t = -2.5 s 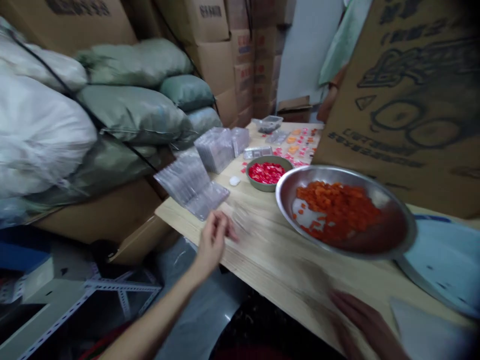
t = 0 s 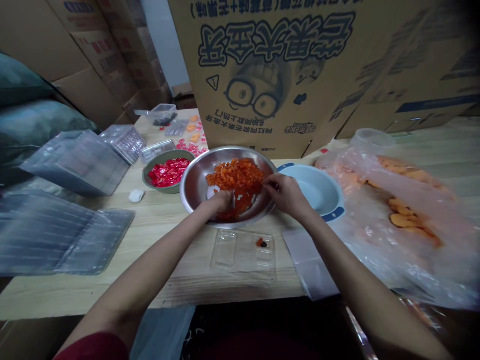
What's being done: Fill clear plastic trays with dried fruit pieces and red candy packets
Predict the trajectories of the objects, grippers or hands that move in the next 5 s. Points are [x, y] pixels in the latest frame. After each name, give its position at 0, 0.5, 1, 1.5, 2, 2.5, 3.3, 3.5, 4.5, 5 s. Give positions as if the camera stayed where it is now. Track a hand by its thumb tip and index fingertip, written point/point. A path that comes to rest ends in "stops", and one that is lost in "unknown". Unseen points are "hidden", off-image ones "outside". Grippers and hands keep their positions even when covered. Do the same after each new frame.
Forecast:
red candy packets: hidden hidden hidden hidden hidden hidden [171, 207] [234, 256] [249, 247] [245, 246]
small orange dried fruit pieces: hidden hidden [252, 256] [266, 258] hidden hidden [263, 265] stops
left hand: [228, 209]/[233, 204] [225, 201]/[226, 197] [260, 268]/[259, 259] [263, 251]/[263, 256] [156, 201]/[162, 197] [173, 165]/[169, 164] [174, 204]/[178, 201] [234, 250]/[235, 249] [243, 260]/[247, 254] [243, 261]/[245, 253]
right hand: [267, 186]/[260, 186] [244, 200]/[240, 200] [272, 218]/[272, 212] [274, 271]/[271, 270] [263, 272]/[255, 253] [266, 279]/[255, 259] [272, 279]/[261, 265] [264, 268]/[255, 258] [266, 258]/[254, 244] unknown

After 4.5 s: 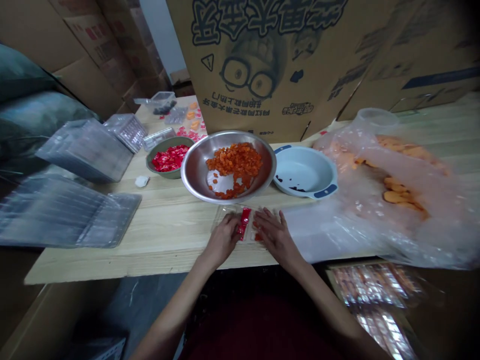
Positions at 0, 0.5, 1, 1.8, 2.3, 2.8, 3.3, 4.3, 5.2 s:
orange dried fruit slice: hidden hidden hidden [246, 224] [219, 218] [229, 210] [222, 221] stops
orange dried fruit slice: hidden hidden hidden [372, 189] [372, 189] [372, 189] [393, 177] [223, 221] hidden
left hand: [238, 234]/[243, 229] [238, 233]/[239, 227] [227, 237]/[231, 237] [246, 227]/[245, 223] [222, 222]/[217, 222] [228, 215]/[228, 214] [222, 223]/[220, 223] [218, 220]/[219, 214] [238, 220]/[238, 215]

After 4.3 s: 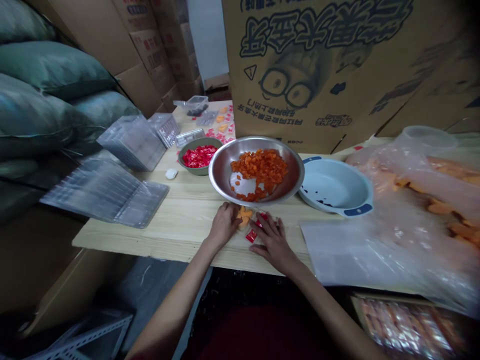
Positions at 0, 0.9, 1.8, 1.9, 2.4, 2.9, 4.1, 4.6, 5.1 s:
orange dried fruit slice: [243, 221] hidden hidden hidden [237, 236] stops
left hand: [239, 218]/[241, 213] [259, 222]/[259, 217] [255, 222]/[258, 223] [252, 222]/[256, 222] [234, 225]/[237, 217] [225, 237]/[231, 230] [152, 210]/[149, 215] [152, 210]/[149, 210] [121, 211]/[126, 211]
right hand: [253, 245]/[249, 223] [267, 219]/[260, 220] [266, 218]/[259, 217] [266, 219]/[258, 217] [252, 241]/[250, 219] [258, 254]/[260, 221] [280, 269]/[279, 242] [279, 273]/[276, 245] [275, 259]/[267, 243]

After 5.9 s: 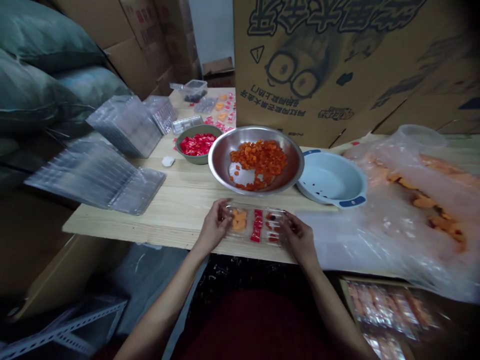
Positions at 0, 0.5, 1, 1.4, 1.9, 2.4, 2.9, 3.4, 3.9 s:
clear plastic compartment tray: [255, 225] [255, 219] [249, 228] [249, 229] [247, 229] [266, 232] [286, 251] [294, 244] [299, 238]
clear plastic tray lid: [255, 220] [255, 218] [249, 228] [249, 229] [247, 229] [266, 232] [286, 251] [294, 244] [299, 238]
small clear plastic bag: hidden hidden [336, 238] [335, 235] [332, 234] [329, 234] [335, 238] [335, 236] [327, 233]
red candy packets: [257, 226] [255, 219] [254, 228] [254, 229] [253, 228] [273, 230] [295, 248] [303, 241] [304, 233]
orange dried fruit slice: [239, 216] [238, 212] [231, 228] [230, 229] [230, 229] [247, 231] [267, 247] [277, 241] [281, 243]
orange dried fruit slice: [239, 225] [238, 224] [238, 239] [238, 241] [237, 240] [256, 243] [276, 261] [286, 254] [288, 258]
small orange dried fruit pieces: [269, 216] [267, 210] [261, 212] [260, 214] [259, 212] [278, 213] hidden hidden hidden
small dark dried fruit piece: [273, 217] [271, 211] [264, 213] [263, 213] [263, 212] [282, 214] hidden hidden hidden
small orange dried fruit pieces: [272, 238] [272, 230] [273, 230] [273, 230] [272, 229] [293, 233] hidden hidden hidden
left hand: [231, 220]/[229, 204] [237, 219]/[229, 213] [242, 235]/[237, 226] [240, 238]/[236, 228] [240, 238]/[235, 229] [257, 240]/[251, 231] [284, 258]/[271, 249] [293, 249]/[284, 242] [287, 255]/[288, 247]
right hand: [281, 221]/[282, 214] [277, 213]/[276, 206] [300, 239]/[301, 234] [317, 241]/[316, 241] unknown

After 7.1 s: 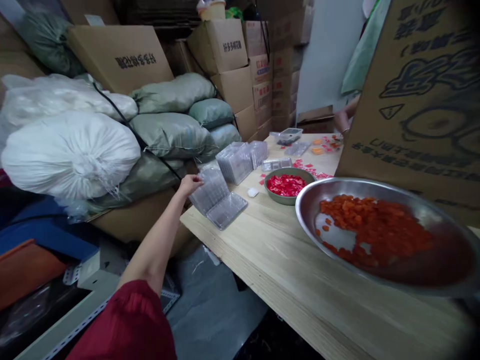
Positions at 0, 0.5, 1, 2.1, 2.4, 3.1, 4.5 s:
clear plastic compartment tray: hidden [206, 187] [255, 234] [349, 303] stops
small orange dried fruit pieces: hidden hidden hidden hidden [365, 232] hidden [380, 312]
left hand: [207, 183]/[201, 183] [206, 184]/[203, 186] [238, 218]/[237, 224] [362, 248]/[365, 250] [368, 237]/[370, 235] [389, 306]/[397, 317] [375, 300]/[372, 301]

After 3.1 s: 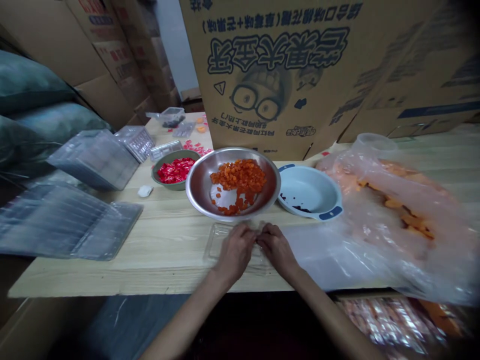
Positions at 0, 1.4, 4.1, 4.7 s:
red candy packets: hidden hidden [179, 220] [212, 267]
left hand: [251, 234]/[256, 237] [241, 239]/[241, 239] [177, 227]/[176, 224] [189, 235]/[192, 232]
right hand: [260, 240]/[255, 244] [234, 194]/[230, 195] [194, 227]/[187, 230] [209, 265]/[208, 266]

